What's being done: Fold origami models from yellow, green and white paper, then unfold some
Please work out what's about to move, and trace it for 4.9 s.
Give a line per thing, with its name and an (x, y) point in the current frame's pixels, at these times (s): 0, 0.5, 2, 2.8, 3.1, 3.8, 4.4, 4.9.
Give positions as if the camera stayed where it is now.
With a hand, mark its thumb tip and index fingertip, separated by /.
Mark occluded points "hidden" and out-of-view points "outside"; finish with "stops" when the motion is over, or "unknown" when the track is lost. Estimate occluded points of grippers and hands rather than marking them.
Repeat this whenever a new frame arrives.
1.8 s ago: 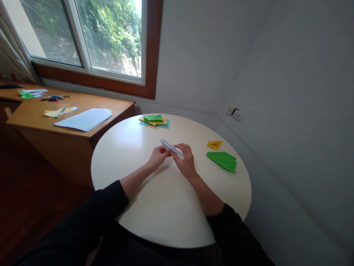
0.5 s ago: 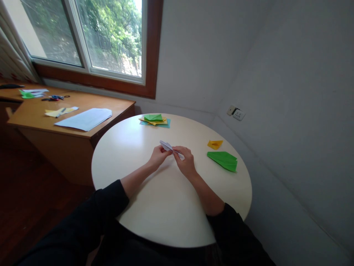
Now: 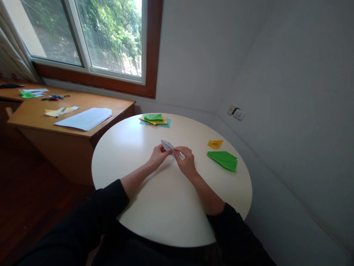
right hand: (174, 151)/(172, 150) (175, 151)/(174, 148) (177, 149)/(181, 148) (176, 149)/(179, 149) (176, 150)/(179, 148) (176, 150)/(178, 147) (177, 150)/(177, 148) (177, 152)/(175, 151)

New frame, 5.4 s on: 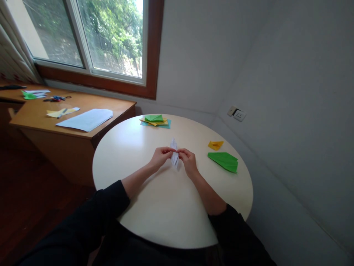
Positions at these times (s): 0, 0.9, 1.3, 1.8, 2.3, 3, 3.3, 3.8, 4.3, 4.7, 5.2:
white folded origami paper: (175, 154) (176, 148) (176, 148) (176, 150) (176, 151) (175, 149) (175, 148) (174, 149) (174, 151) (174, 150) (176, 146)
right hand: (179, 153)/(176, 152) (178, 151)/(181, 147) (178, 151)/(179, 145) (178, 151)/(177, 150) stops

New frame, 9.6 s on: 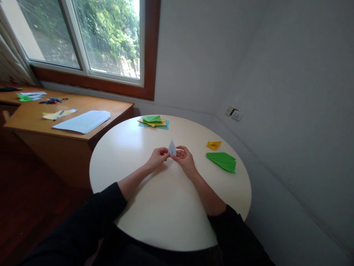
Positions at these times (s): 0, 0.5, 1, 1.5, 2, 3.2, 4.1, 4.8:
white folded origami paper: (172, 149) (172, 147) (173, 149) (173, 149) (173, 149) (170, 152) (168, 153) (168, 155)
left hand: (172, 154)/(172, 155) (173, 153)/(171, 156) (172, 150)/(171, 156) (174, 151)/(171, 157) (173, 151)/(171, 156) (173, 152)/(172, 152) (172, 150)/(171, 153) (169, 147)/(168, 149)
right hand: (171, 156)/(177, 149) (173, 154)/(177, 148) (173, 154)/(177, 149) (171, 155)/(176, 150) (174, 152)/(175, 151) (171, 156)/(176, 151) (169, 157)/(171, 155) (169, 158)/(169, 158)

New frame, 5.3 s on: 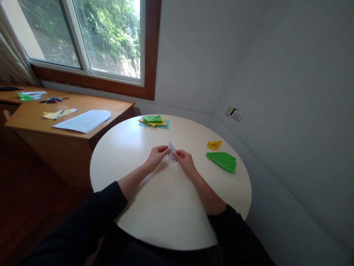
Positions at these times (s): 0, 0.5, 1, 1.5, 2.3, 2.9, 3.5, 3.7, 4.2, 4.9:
white folded origami paper: (171, 151) (171, 152) (170, 155) (169, 157) (168, 157) (169, 156) (169, 156) (168, 155) (169, 155) (171, 154)

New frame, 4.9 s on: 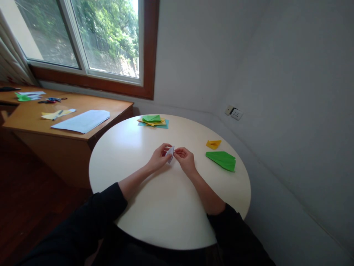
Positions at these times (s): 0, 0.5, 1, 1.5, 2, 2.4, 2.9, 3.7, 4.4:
left hand: (173, 155)/(172, 148) (171, 156)/(173, 149) (171, 157)/(175, 152) (171, 154)/(173, 155) (170, 154)/(172, 155) (169, 155)/(170, 155) (166, 155)/(167, 156) (166, 156)/(168, 159) (174, 153)/(168, 155)
right hand: (173, 153)/(176, 152) (172, 154)/(174, 153) (172, 155)/(174, 152) (175, 152)/(175, 152) (178, 150)/(178, 150) (181, 148)/(181, 150) (182, 149)/(182, 150) (182, 149)/(183, 152) (177, 151)/(177, 152)

